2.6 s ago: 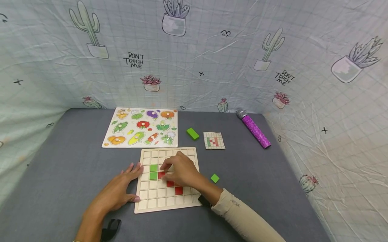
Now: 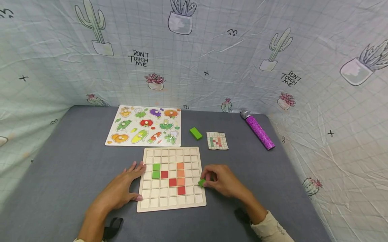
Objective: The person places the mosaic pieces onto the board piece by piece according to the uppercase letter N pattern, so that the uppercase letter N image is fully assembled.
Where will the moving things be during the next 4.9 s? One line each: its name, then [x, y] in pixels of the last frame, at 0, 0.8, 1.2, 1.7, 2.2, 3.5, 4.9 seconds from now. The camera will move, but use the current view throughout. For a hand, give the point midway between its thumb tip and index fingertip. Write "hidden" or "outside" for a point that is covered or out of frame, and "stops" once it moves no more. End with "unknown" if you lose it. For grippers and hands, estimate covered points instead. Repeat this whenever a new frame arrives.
green square mosaic tile: [202, 183] [182, 177] [171, 176] [160, 181] [155, 183] stops
right hand: [201, 183] [183, 177] [173, 176] [161, 181] [156, 181] [188, 181] [215, 184]

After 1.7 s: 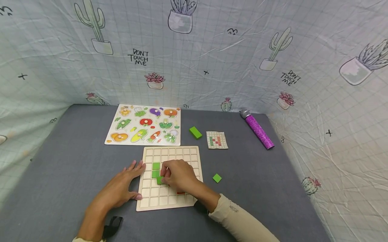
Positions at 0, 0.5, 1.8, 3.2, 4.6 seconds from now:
green square mosaic tile: [217, 178] [217, 178] hidden [216, 181] [193, 182]
right hand: [161, 180] [156, 180] [188, 180] [214, 183] [192, 183]

